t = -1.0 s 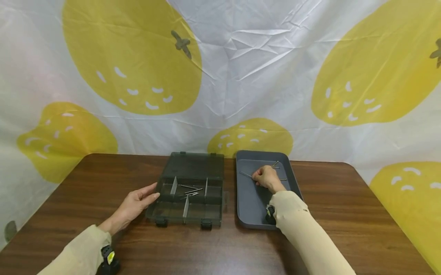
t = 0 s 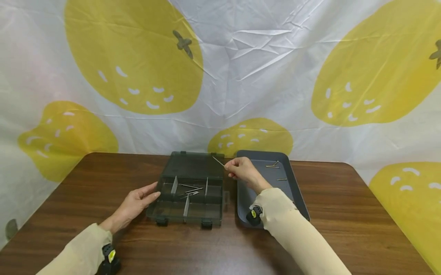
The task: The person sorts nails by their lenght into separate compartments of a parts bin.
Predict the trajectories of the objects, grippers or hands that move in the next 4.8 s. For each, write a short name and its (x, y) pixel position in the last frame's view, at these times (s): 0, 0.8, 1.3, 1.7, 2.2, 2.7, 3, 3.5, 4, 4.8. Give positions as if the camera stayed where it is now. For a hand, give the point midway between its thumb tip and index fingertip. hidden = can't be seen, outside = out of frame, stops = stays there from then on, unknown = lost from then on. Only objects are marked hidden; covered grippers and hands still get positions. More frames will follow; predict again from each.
long silver nail: (219, 162) (193, 179) (191, 185) (191, 191) stops
right hand: (229, 166) (204, 180) (203, 185) (203, 187) (207, 179) (255, 153) (273, 157) (275, 163) stops

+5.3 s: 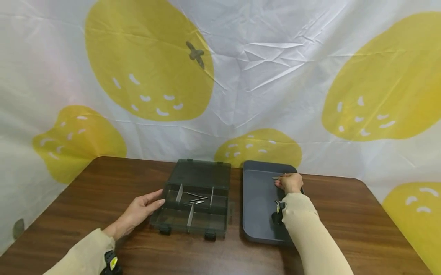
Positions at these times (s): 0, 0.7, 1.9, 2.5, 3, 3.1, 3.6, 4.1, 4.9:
short brass nail: (277, 177) (277, 177) (272, 178) (269, 178) (272, 180) (271, 179) (264, 174) (254, 167) (214, 173)
right hand: (280, 175) (278, 176) (275, 178) (274, 179) (273, 181) (272, 180) (265, 175) (255, 169) (218, 176)

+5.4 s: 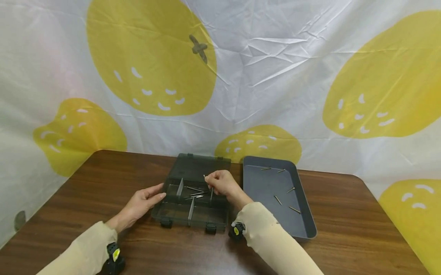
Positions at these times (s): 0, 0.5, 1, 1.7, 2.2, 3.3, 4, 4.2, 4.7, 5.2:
short brass nail: (205, 177) (201, 185) (197, 195) (197, 195) (197, 195) (197, 195) hidden hidden hidden hidden
right hand: (210, 179) (206, 184) (207, 184) (221, 176) (243, 180) (283, 194) (279, 197) (279, 198) (277, 200) (273, 201)

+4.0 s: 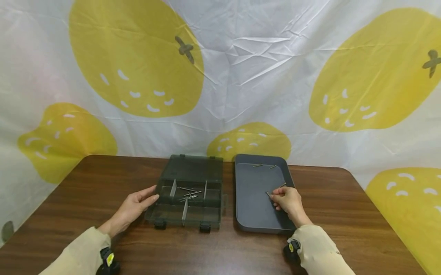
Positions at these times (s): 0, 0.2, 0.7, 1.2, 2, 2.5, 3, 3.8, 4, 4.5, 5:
short brass nail: (269, 196) (268, 196) (267, 197) (264, 197) (256, 198) (256, 196) (235, 185) (195, 208) (193, 213) (194, 219) (194, 219)
right hand: (271, 193) (271, 194) (269, 196) (266, 197) (259, 197) (259, 195) (239, 186) (204, 207) (201, 210) (202, 208) (224, 193)

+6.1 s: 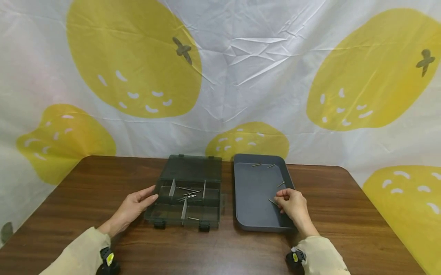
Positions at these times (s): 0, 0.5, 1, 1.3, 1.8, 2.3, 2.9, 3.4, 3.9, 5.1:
short brass nail: (274, 203) (273, 202) (273, 203) (272, 203) (269, 199) (249, 192) (204, 198) (193, 208) (196, 216) (197, 220)
right hand: (275, 194) (274, 199) (274, 202) (273, 202) (270, 198) (251, 192) (210, 198) (200, 206) (201, 209) (274, 178)

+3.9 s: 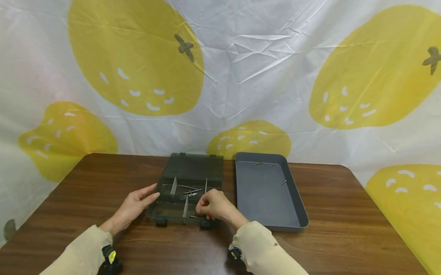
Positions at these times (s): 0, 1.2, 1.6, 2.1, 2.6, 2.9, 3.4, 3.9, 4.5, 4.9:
short brass nail: (283, 183) (283, 183) (283, 183) (283, 183) (283, 183) (283, 183) (283, 180) (279, 177) (276, 178) (275, 177)
right hand: (202, 207) (275, 177) (280, 179) (282, 179) (282, 178) (280, 178) (279, 177) stops

